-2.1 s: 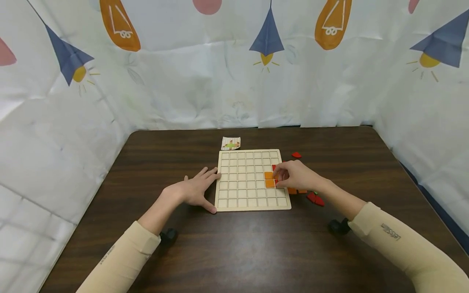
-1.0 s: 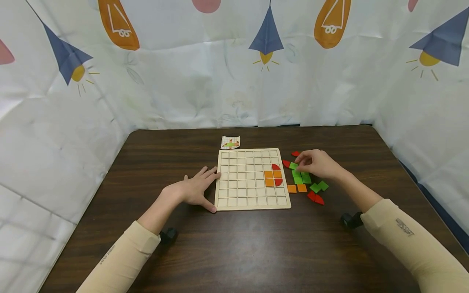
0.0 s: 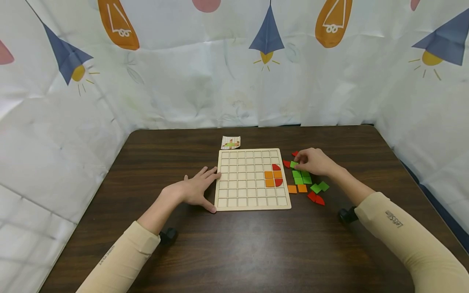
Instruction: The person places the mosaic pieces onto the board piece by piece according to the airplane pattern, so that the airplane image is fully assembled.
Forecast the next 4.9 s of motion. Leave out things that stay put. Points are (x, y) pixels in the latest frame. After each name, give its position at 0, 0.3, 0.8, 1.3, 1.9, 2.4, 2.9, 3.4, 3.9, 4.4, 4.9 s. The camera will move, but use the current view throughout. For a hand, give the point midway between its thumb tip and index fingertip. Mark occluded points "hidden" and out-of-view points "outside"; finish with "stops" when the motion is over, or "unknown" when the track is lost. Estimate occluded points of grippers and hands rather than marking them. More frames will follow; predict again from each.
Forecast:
green square tile: (294, 164) (295, 163) (294, 161) (292, 161) (281, 164) (272, 169) (264, 172) (261, 174) stops
right hand: (290, 166) (291, 165) (291, 164) (288, 162) (276, 167) (267, 171) (258, 174) (255, 176) (257, 175) (278, 172) (290, 171)

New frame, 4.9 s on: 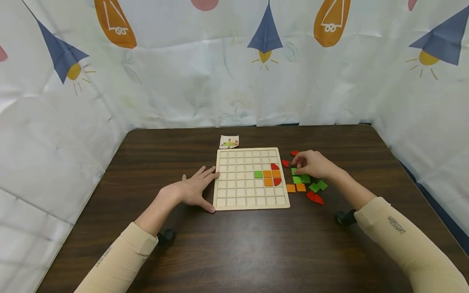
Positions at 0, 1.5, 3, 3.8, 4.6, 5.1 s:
green square tile: (295, 172) (289, 165) (259, 181) stops
right hand: (288, 170) (285, 166) (254, 183) (265, 179) (295, 170) (301, 171)

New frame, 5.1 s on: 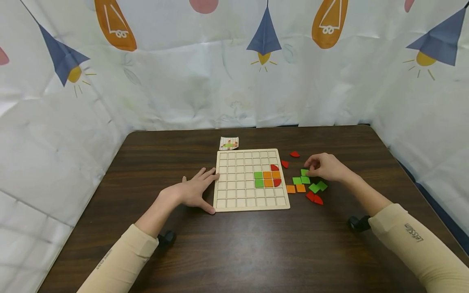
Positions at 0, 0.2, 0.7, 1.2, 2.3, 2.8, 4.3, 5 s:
green square tile: (305, 173) (305, 172) (303, 169) (302, 169) (286, 168) (271, 171) (251, 175) (249, 176)
right hand: (301, 172) (301, 171) (299, 170) (299, 171) (282, 170) (267, 174) (245, 177) (245, 176)

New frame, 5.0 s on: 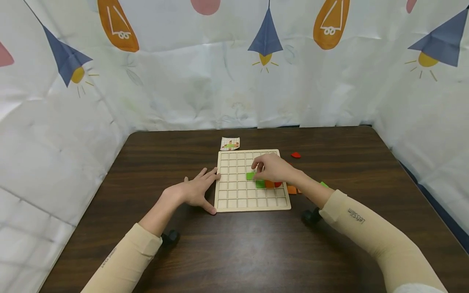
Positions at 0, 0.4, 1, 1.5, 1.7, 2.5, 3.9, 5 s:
green square tile: (307, 181) (307, 181) (307, 181) (305, 176) (305, 175) (304, 173) (277, 173) (258, 177)
right hand: (246, 176) (263, 174) (294, 177) (299, 177) (299, 175) (301, 176) (272, 176) (253, 180)

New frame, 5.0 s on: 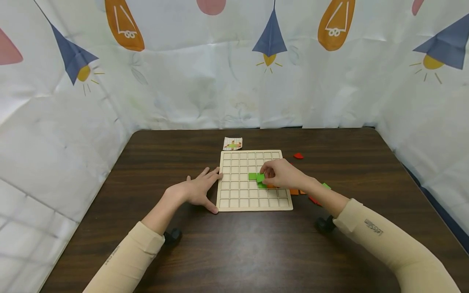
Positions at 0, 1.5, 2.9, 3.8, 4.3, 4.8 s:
green square tile: (260, 177) (252, 185) stops
right hand: (255, 180) (248, 187) (290, 180) (294, 176) stops

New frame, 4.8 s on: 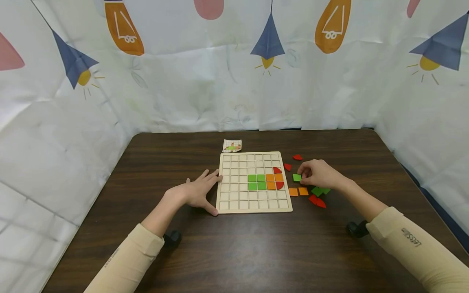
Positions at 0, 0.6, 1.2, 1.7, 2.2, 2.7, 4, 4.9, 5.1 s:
green square tile: (297, 177) (289, 173) (277, 173) (266, 174) (256, 174) (246, 177) stops
right hand: (294, 180) (286, 176) (273, 175) (262, 175) (251, 175) (239, 179) (249, 178) (284, 179) (290, 180)

